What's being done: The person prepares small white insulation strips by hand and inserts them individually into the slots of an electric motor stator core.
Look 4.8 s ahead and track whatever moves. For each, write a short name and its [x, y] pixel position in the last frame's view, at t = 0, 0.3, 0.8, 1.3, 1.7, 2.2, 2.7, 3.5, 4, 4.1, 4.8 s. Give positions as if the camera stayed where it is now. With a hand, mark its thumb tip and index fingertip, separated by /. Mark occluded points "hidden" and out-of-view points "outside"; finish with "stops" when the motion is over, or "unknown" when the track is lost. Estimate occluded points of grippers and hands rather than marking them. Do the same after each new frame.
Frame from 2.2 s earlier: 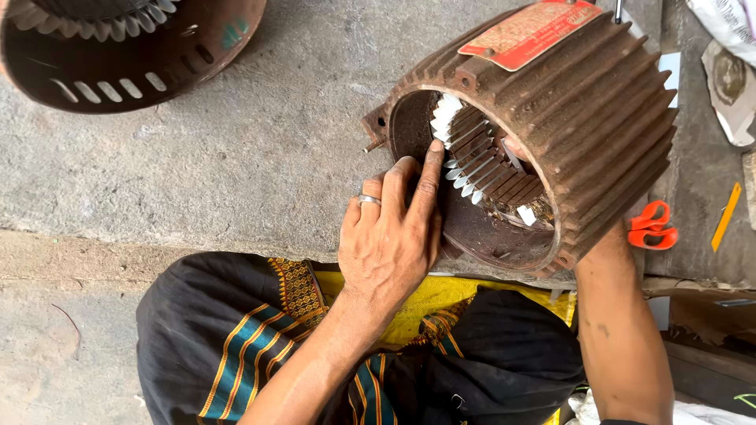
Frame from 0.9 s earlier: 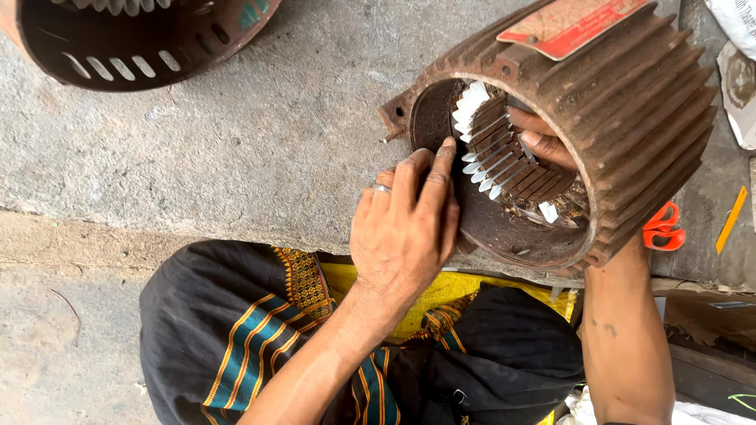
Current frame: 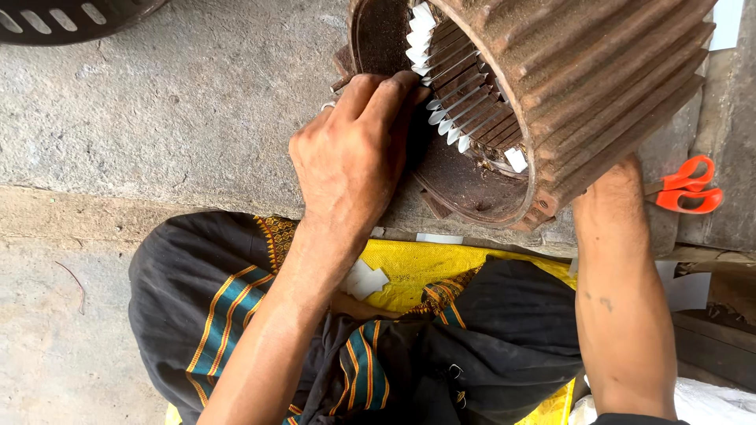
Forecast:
rusty finned motor stator: [526, 89] [526, 89] [526, 89] [526, 89] [526, 89] [526, 89] [545, 4] [393, 36] stops
small white insulation strip: hidden hidden hidden hidden hidden [558, 191] [513, 268] [441, 393] [417, 396] [415, 399] outside
left hand: [418, 95]/[406, 77] [410, 89]/[400, 68] [414, 130]/[400, 76] [420, 166]/[424, 84] [423, 163]/[414, 87] [586, 261]/[460, 164] [605, 53]/outside [475, 403]/[450, 341] [414, 421]/[407, 379] outside/[412, 388] outside
right hand: [541, 32]/outside [544, 34]/outside [543, 39]/outside [537, 44]/[531, 2] [564, 32]/outside [559, 162]/[555, 102] [421, 266]/[465, 173] [460, 370]/[468, 353] [445, 404]/[432, 377] [439, 398]/[425, 387] outside

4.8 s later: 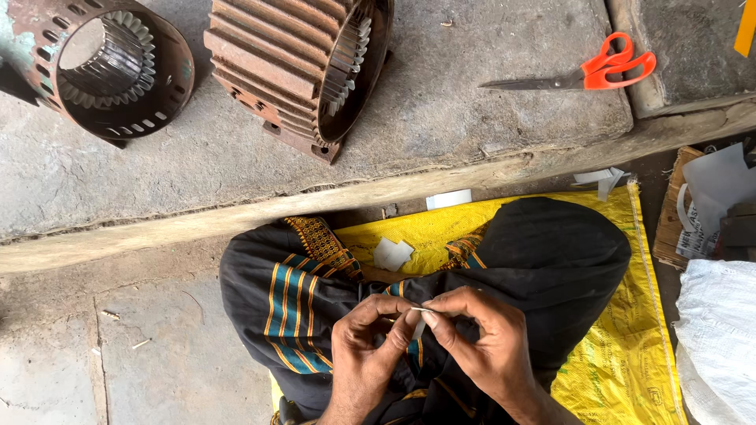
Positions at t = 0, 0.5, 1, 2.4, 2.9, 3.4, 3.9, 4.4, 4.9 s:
small white insulation strip: [419, 321] [416, 324] [417, 326] hidden [429, 282] hidden hidden hidden [420, 247]
left hand: [415, 319]/[415, 312] [415, 334]/[414, 319] [410, 327]/[409, 318] [413, 300]/[398, 300] unknown
right hand: [429, 316]/[433, 308] [426, 330]/[435, 324] [426, 331]/[433, 317] [425, 303]/[428, 301] [432, 266]/[429, 263] [423, 266]/[424, 266] [428, 261]/[428, 261] [418, 257]/[418, 257] [433, 245]/[429, 241]

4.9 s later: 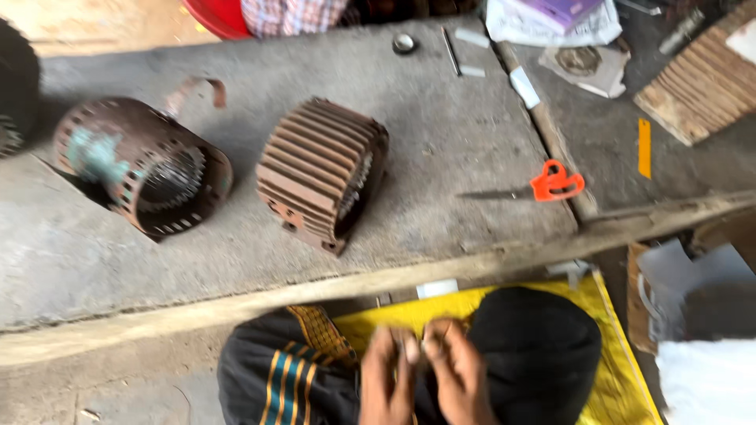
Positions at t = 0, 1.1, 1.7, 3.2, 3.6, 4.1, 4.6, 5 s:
rusty finned motor stator: [323, 172] [323, 172] [323, 172] [323, 172] [323, 172] [323, 172] [327, 187] [326, 187]
small white insulation strip: [419, 344] [427, 325] [431, 330] [422, 353] [423, 352] [384, 231] [358, 210] [358, 212]
left hand: [412, 348]/[404, 337] [416, 317]/[416, 324] [414, 326]/[426, 321] [415, 353]/[420, 346] [416, 353]/[422, 346] [292, 286]/[292, 268] [263, 231]/[259, 226] [266, 230]/[263, 224]
right hand: [431, 345]/[428, 341] [434, 318]/[434, 313] [443, 341]/[444, 326] [431, 362]/[440, 348] [427, 359]/[434, 345] [389, 232]/[390, 227] [364, 212]/[365, 206] [365, 214]/[367, 210]

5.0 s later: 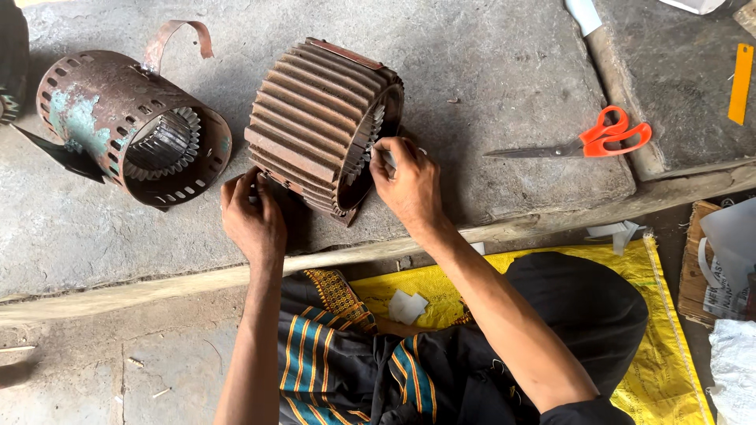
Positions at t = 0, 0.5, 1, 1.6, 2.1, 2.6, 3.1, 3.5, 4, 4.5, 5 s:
rusty finned motor stator: [325, 128] [325, 128] [326, 130] [326, 132] [328, 135] [329, 148] stops
small white insulation strip: [371, 151] [370, 153] [371, 151] [368, 156] [380, 165] [403, 330] [403, 358] [418, 361] [440, 367] [462, 343] [456, 349]
left hand: [261, 176]/[258, 168] [262, 178]/[259, 171] [262, 180]/[259, 171] [262, 182]/[260, 173] [255, 185]/[257, 174] [396, 338]/[394, 325] [405, 387]/[399, 365] [424, 412]/[402, 389] [425, 365]/[408, 365] [444, 341]/[430, 333] [434, 346]/[425, 342]
right hand: [379, 154]/[382, 148] [376, 153]/[381, 150] [379, 156]/[378, 152] [374, 156]/[377, 151] [386, 166]/[391, 156] [410, 332]/[412, 314] [429, 371]/[421, 354] [440, 367]/[449, 366] [452, 359]/[462, 348] [475, 353]/[473, 337] [548, 310]/[533, 301]

